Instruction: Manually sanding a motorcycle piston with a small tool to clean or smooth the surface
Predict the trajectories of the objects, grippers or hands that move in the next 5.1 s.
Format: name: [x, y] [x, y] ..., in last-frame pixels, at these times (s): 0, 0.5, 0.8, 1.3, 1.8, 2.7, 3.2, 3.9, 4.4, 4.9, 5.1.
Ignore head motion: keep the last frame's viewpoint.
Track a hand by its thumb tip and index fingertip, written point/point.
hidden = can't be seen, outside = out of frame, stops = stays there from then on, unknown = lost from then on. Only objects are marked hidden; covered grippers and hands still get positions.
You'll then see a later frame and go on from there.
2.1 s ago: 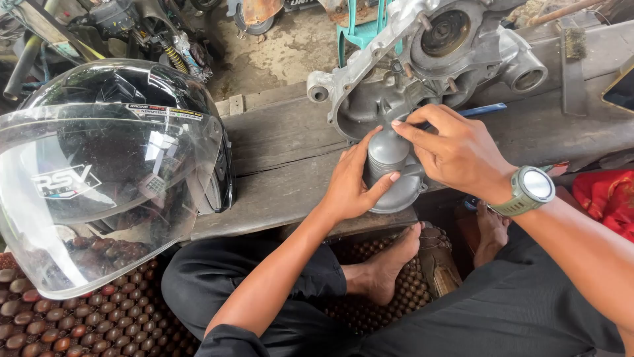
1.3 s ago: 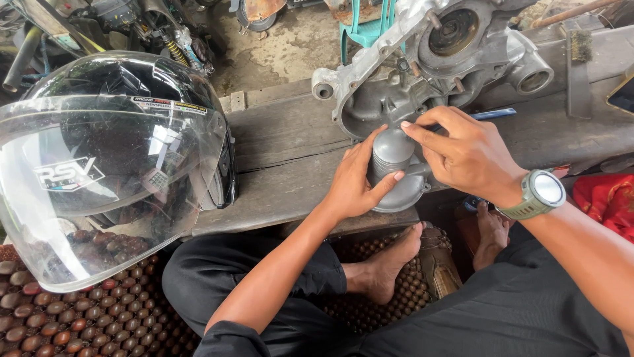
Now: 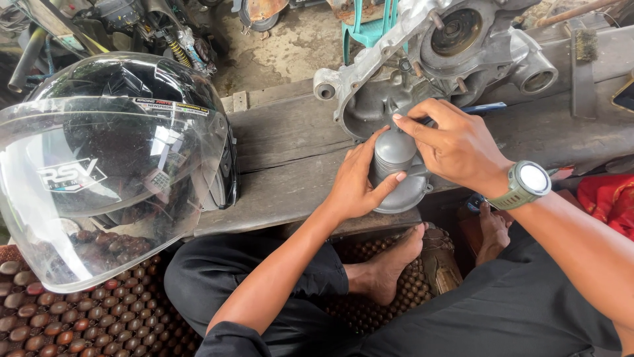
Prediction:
blue hacksaw blade: [474, 110] [486, 120] [477, 110] [487, 120] [478, 111] [476, 108] [490, 121] [487, 119] [486, 121] [482, 124] [471, 129]
right hand: [416, 123]/[400, 125] [428, 134]/[411, 134] [418, 125]/[403, 127] [429, 134]/[413, 136] [420, 125]/[405, 128] [420, 123]/[402, 126] [431, 136]/[416, 141] [429, 137]/[415, 143] [432, 140]/[416, 142] [427, 145]/[413, 147] [421, 153]/[406, 156]

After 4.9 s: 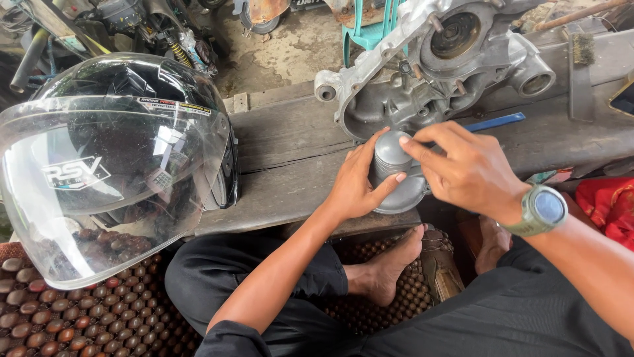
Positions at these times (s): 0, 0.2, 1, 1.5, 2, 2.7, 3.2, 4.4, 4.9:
blue hacksaw blade: [478, 127] [468, 132] [462, 136] [468, 134] [479, 124] [470, 131] [480, 124] [480, 125] [473, 131]
right hand: [425, 147]/[411, 150] [419, 156]/[404, 158] [415, 162]/[401, 164] [418, 159]/[406, 161] [429, 145]/[417, 148] [420, 156]/[409, 158] [429, 143]/[419, 146] [429, 147]/[410, 138] [428, 155]/[403, 148]

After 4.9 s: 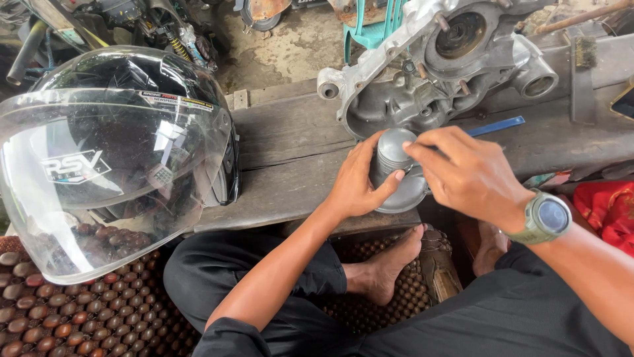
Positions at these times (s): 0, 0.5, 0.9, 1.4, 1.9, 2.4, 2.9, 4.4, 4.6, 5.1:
blue hacksaw blade: [478, 131] [466, 137] [468, 133] [476, 126] [483, 122] [470, 130] [465, 133] [459, 136] [469, 127] [469, 127]
right hand: [432, 154]/[408, 146] [417, 163]/[399, 155] [420, 163]/[401, 155] [425, 151]/[408, 145] [433, 144]/[415, 136] [427, 158]/[406, 148] [420, 161]/[404, 153] [420, 166]/[403, 164] [425, 157]/[410, 151] [423, 157]/[409, 151]

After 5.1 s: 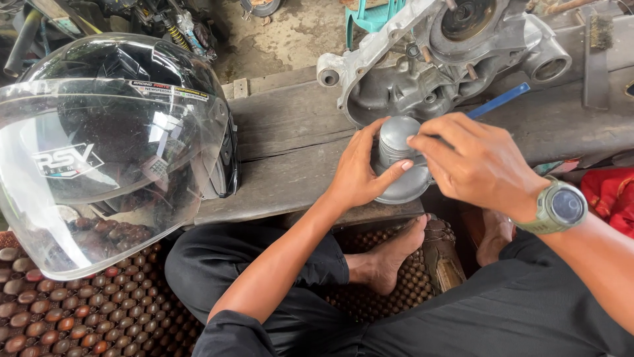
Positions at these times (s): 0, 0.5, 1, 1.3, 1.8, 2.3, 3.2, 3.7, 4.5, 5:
blue hacksaw blade: [477, 113] [488, 105] [483, 109] [486, 105] [484, 105] [472, 113] [465, 115] [471, 109] [464, 115] [470, 109]
right hand: [427, 145]/[413, 139] [437, 136]/[422, 128] [433, 140]/[420, 131] [434, 136]/[421, 127] [435, 137]/[422, 126] [427, 148]/[411, 139] [422, 153]/[407, 146] [426, 145]/[413, 138] [420, 154]/[406, 147] [423, 145]/[410, 140]

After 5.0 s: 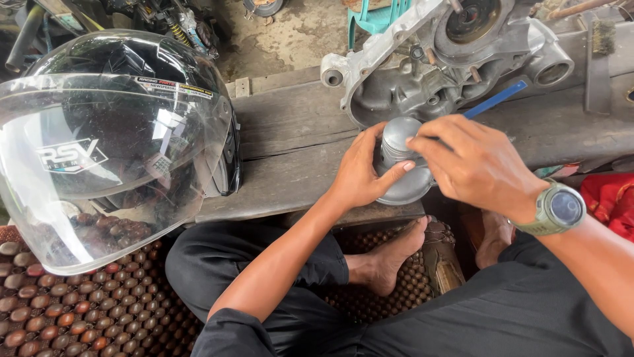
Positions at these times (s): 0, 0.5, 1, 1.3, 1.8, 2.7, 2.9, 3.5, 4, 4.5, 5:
blue hacksaw blade: [474, 112] [485, 102] [483, 102] [481, 101] [480, 104] [475, 107] [473, 108] [471, 111] [464, 119] [475, 111] [484, 99]
right hand: [426, 147]/[413, 142] [438, 134]/[423, 126] [436, 136]/[421, 128] [435, 137]/[419, 128] [435, 139]/[419, 129] [431, 144]/[416, 135] [430, 144]/[413, 135] [437, 144]/[413, 136] [421, 154]/[408, 148] [429, 146]/[414, 142] [439, 134]/[421, 130]

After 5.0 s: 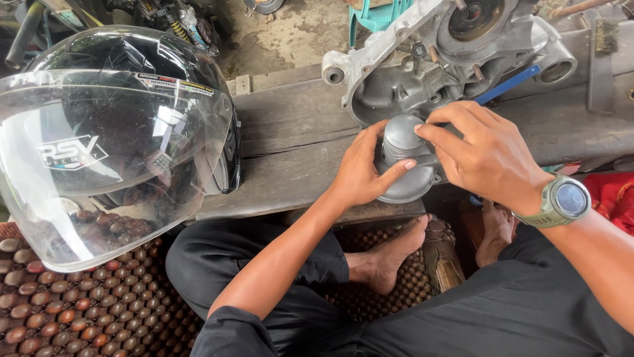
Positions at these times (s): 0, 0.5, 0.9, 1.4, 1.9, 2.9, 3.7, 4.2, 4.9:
blue hacksaw blade: [485, 97] [480, 101] [480, 100] [471, 108] [464, 113] [478, 102] stops
right hand: [439, 133]/[422, 129] [434, 141]/[418, 136] [433, 139]/[417, 134] [423, 152]/[410, 146] [419, 157]/[403, 153] [435, 136]/[412, 131] [429, 138]/[412, 133] [427, 137]/[414, 132] [423, 144]/[411, 138]

